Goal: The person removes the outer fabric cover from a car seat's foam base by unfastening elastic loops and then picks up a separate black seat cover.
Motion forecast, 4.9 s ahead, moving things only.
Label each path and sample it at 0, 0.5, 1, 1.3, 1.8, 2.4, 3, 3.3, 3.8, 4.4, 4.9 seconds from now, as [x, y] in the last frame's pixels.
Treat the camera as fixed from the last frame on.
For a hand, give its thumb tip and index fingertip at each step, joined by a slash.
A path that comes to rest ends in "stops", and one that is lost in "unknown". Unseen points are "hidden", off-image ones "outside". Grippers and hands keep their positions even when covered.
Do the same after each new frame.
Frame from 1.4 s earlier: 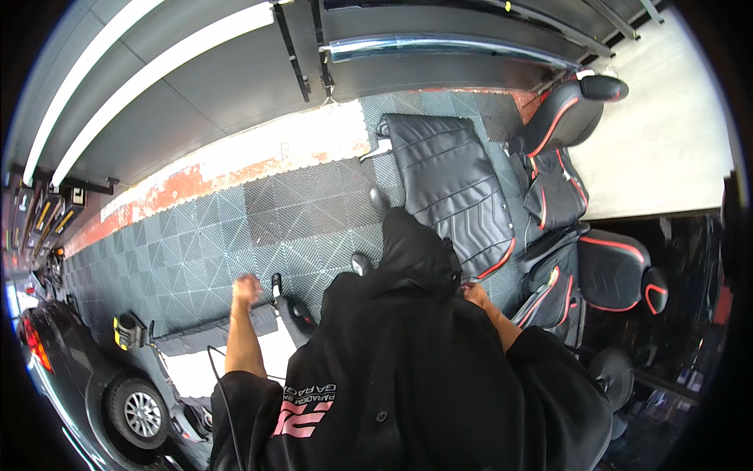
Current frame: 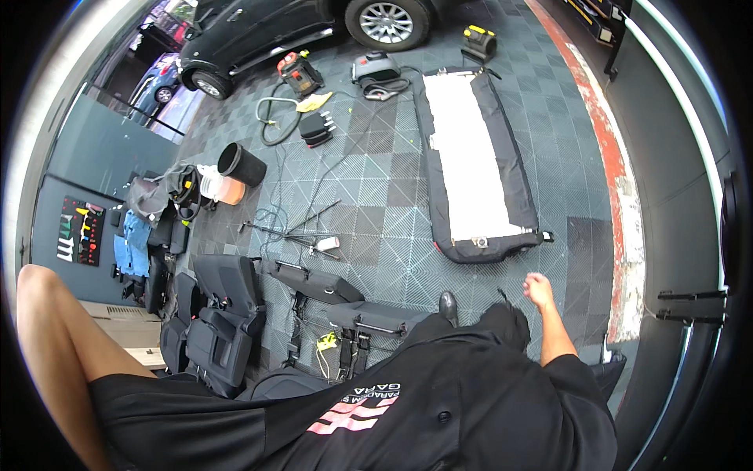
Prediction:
dark fabric bench seat backrest with beige backing: [473, 159] [473, 159] [473, 159] [473, 159] [473, 159] [462, 149] [460, 141] [459, 138] [462, 122] [479, 110] [510, 126]
right hand: [527, 279]/[524, 276] [542, 263]/[538, 264] [466, 210]/[465, 211] [413, 184]/[414, 185] [444, 232]/[433, 248] [441, 223]/[441, 226] [438, 218]/[435, 217] [444, 216]/[440, 216] [451, 204]/[447, 205] [506, 191]/[501, 202] [540, 187]/[531, 203]

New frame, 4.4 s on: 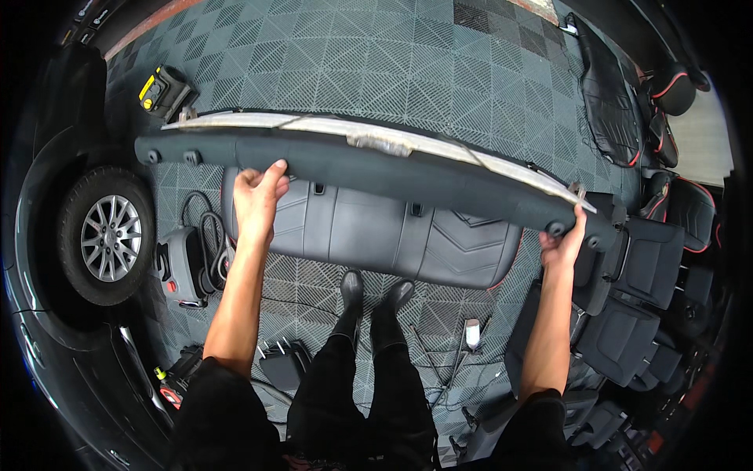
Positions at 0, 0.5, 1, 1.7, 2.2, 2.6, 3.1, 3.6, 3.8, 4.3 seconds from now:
dark fabric bench seat backrest with beige backing: [374, 162] [410, 99] [432, 97] [436, 110] [404, 105] [420, 117] [460, 152] [451, 192] [458, 169] [486, 141]
bench seat cushion with black leather cover: [367, 228] [367, 228] [367, 228] [367, 228] [422, 195] [431, 205] [504, 255] [482, 265] [486, 247] [474, 196]
left hand: [278, 160]/[269, 171] [375, 55]/[353, 33] [363, 24]/[340, 11] [379, 1]/outside outside [350, 43]/outside [334, 128]/[336, 92] [361, 173]/[361, 138] [387, 137]/[391, 102] [436, 157]/[424, 127]
right hand: [579, 204]/[564, 206] [590, 139]/[571, 151] [433, 318]/[437, 318] [429, 284]/[415, 281] [422, 261]/[411, 247] [426, 266]/[414, 250] [464, 286]/[445, 260] [507, 309]/[490, 276] [518, 295]/[503, 265] [519, 216]/[504, 194]

